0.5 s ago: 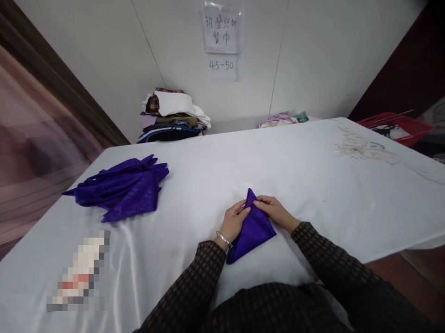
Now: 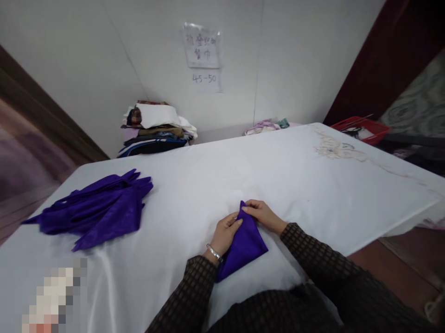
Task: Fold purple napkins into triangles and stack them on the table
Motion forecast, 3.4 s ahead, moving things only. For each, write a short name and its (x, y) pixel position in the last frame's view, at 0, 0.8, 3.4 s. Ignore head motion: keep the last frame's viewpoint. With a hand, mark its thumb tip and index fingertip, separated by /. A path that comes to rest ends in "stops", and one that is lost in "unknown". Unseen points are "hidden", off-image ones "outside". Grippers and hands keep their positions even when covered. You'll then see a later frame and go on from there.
purple napkin: (243, 244) (240, 226) (277, 146)
left hand: (243, 221)/(245, 213) (227, 209)/(225, 206) unknown
right hand: (243, 209)/(243, 212) (247, 230)/(241, 216) (280, 145)/(281, 140)

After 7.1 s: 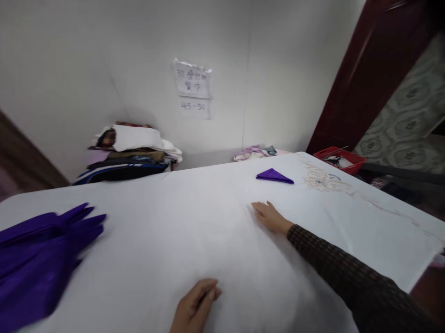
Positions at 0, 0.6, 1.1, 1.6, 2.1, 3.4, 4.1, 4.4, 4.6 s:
purple napkin: (33, 282) (33, 282) (49, 279) (209, 274) (202, 270) (201, 264) (212, 265) (211, 267) (210, 262)
left hand: (217, 291)/(220, 288) (169, 286)/(178, 274) (34, 317)/(32, 305) outside outside/(180, 314) outside outside outside/(137, 315) (139, 318)/(143, 314)
right hand: (258, 215)/(250, 206) (219, 305)/(208, 288) (218, 305)/(209, 288) (220, 294)/(215, 280) (235, 263)/(224, 249) (255, 237)/(255, 223) (266, 227)/(267, 212) (243, 260)/(235, 246) (235, 284)/(228, 267)

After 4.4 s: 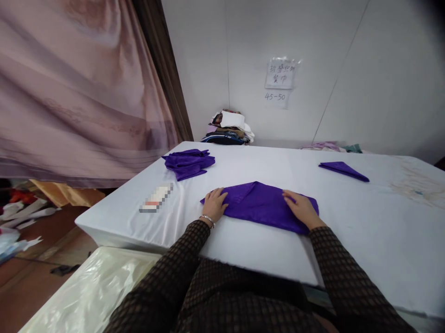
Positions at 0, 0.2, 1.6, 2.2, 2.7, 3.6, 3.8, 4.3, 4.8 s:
purple napkin: (260, 204) (260, 202) (261, 203) (259, 203) (264, 215) (261, 168) (253, 187) (255, 207) (255, 210)
left hand: (225, 202)/(227, 194) (227, 197)/(228, 198) (225, 184)/(226, 187) (242, 195)/(250, 180) (215, 209)/(219, 210) (222, 180)/(221, 184) (217, 205)/(219, 209) (199, 234)/(204, 234) (205, 203)/(207, 202)
right hand: (287, 198)/(282, 192) (276, 211)/(273, 203) (297, 197)/(296, 199) (292, 210)/(289, 214) unknown

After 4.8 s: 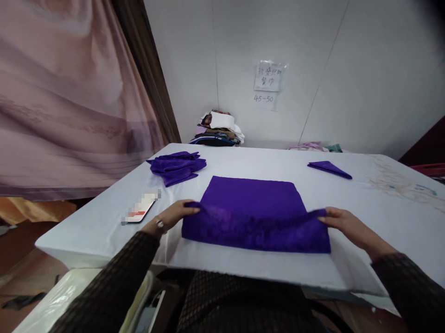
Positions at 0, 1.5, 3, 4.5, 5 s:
purple napkin: (254, 215) (254, 200) (267, 211) (261, 212) (245, 214)
left hand: (199, 211)/(201, 209) (211, 176)/(212, 180) (240, 246)/(241, 241) (212, 198)/(210, 200) (202, 195)/(201, 197)
right hand: (319, 219)/(319, 221) (295, 184)/(295, 181) (326, 218)/(312, 210) (255, 252)/(248, 235) (261, 234)/(255, 219)

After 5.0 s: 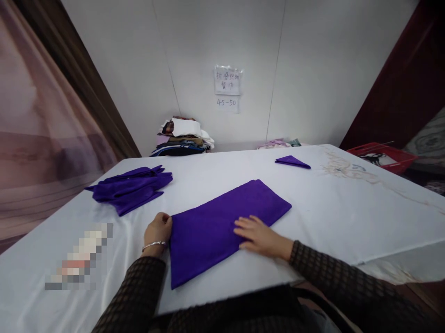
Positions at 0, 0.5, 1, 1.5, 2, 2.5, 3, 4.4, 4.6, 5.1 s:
purple napkin: (222, 228) (219, 229) (218, 229) (217, 231) (216, 232) (216, 232) (216, 232) (216, 222) stops
left hand: (171, 217)/(170, 219) (168, 218)/(168, 215) (166, 219)/(170, 215) (166, 218)/(170, 216) (166, 219)/(170, 216) (166, 219)/(170, 216) (166, 218)/(170, 216) (167, 215)/(171, 211) stops
right hand: (241, 246)/(233, 230) (259, 182)/(260, 182) (257, 179)/(256, 181) (254, 181)/(253, 182) (253, 181)/(251, 182) (254, 181)/(253, 182) (253, 181)/(252, 183) (238, 186)/(237, 180) (232, 208)/(230, 197) (242, 207)/(242, 195)

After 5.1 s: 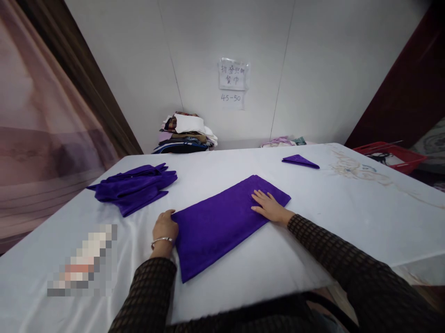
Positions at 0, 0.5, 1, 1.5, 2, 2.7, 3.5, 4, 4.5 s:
purple napkin: (222, 222) (222, 219) (222, 217) (224, 218) (241, 205) (243, 220) (241, 217) stops
left hand: (169, 221)/(174, 211) (169, 219)/(173, 211) (227, 268)/(220, 241) (217, 262)/(221, 242) (182, 226)/(187, 216) (196, 199)/(191, 198) (217, 214)/(209, 205) (218, 234)/(215, 224) (220, 251)/(217, 249)
right hand: (251, 208)/(250, 196) (244, 238)/(238, 214) (246, 249)/(238, 226) (287, 216)/(278, 201) (289, 192)/(282, 189) (271, 179)/(269, 174) (281, 185)/(285, 181) (314, 207)/(311, 209) (308, 214)/(308, 217)

